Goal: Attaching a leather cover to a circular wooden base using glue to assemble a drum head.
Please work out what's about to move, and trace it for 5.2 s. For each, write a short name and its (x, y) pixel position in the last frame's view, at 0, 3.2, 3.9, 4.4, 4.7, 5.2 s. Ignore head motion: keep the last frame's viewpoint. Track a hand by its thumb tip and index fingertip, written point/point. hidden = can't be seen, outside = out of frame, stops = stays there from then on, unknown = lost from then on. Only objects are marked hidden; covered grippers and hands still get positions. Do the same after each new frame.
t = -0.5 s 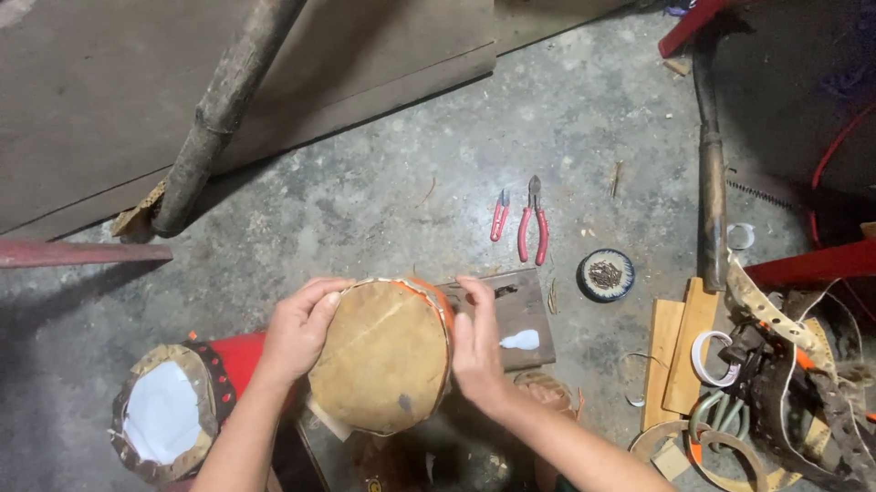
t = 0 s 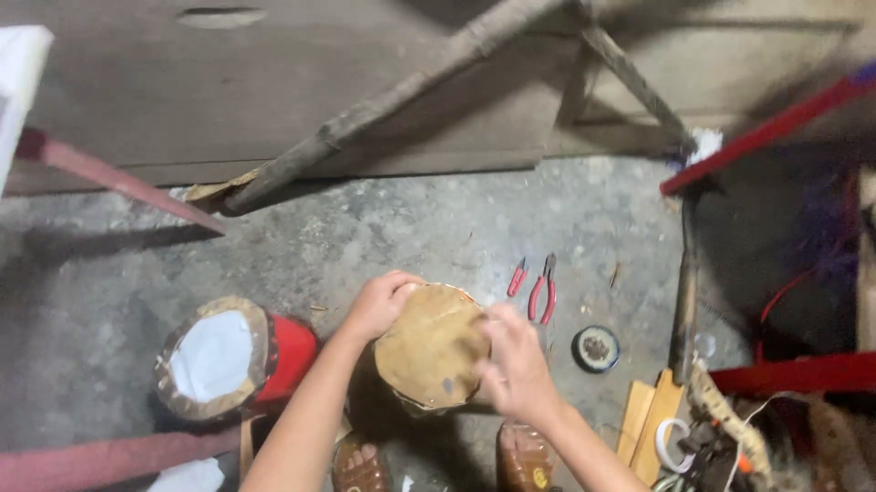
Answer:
orange drum with tan leather head: (433, 344) (456, 345) (421, 372) (403, 375) stops
perforated leather strip: hidden (382, 338) (332, 353) (320, 346) (308, 365) (304, 383)
left hand: (409, 287)/(421, 285) (356, 390)/(346, 373) (339, 376)/(338, 363) (324, 370)/(313, 343) (312, 376)/(309, 355) (296, 377)/(305, 356)
right hand: (482, 362)/(482, 317) (665, 453)/(645, 418) (472, 342)/(468, 317) (451, 343)/(444, 317) (454, 342)/(448, 314) (454, 341)/(449, 312)

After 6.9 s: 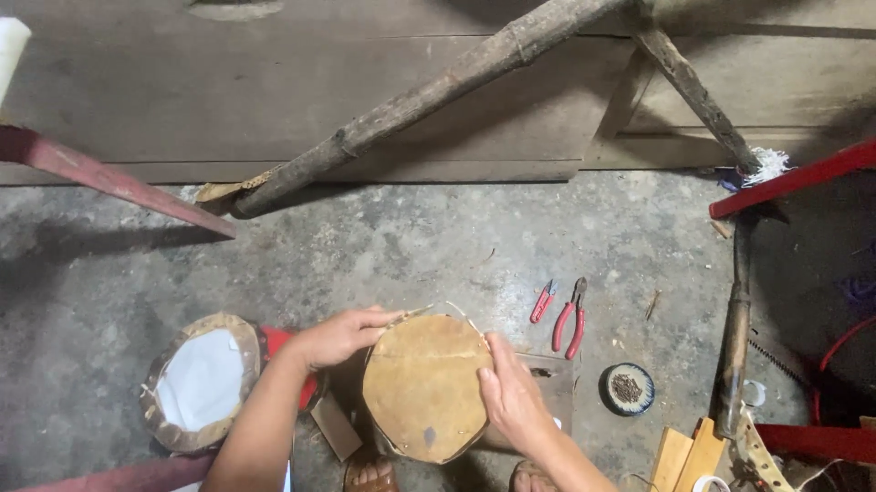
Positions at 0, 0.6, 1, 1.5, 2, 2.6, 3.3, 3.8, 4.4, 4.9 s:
orange drum with tan leather head: (427, 385) (423, 387) (429, 370) (440, 358) (435, 370) (435, 378) (423, 375) (431, 347) (405, 363) (426, 378)
left hand: (388, 331)/(405, 314) (400, 322)/(409, 313) (423, 318)/(412, 323) (428, 327)/(434, 324) (437, 336)/(442, 323) (431, 341)/(442, 330) (414, 316)/(407, 311) (417, 281)/(433, 280) (403, 300)/(412, 287) (411, 325)/(415, 313)
right hand: (484, 368)/(483, 338) (481, 370)/(482, 338) (482, 365)/(488, 330) (472, 346)/(463, 323) (470, 349)/(458, 332) (472, 357)/(474, 330) outside/(557, 481) (548, 491)/(535, 466) (402, 438)/(392, 417) (511, 454)/(505, 433)

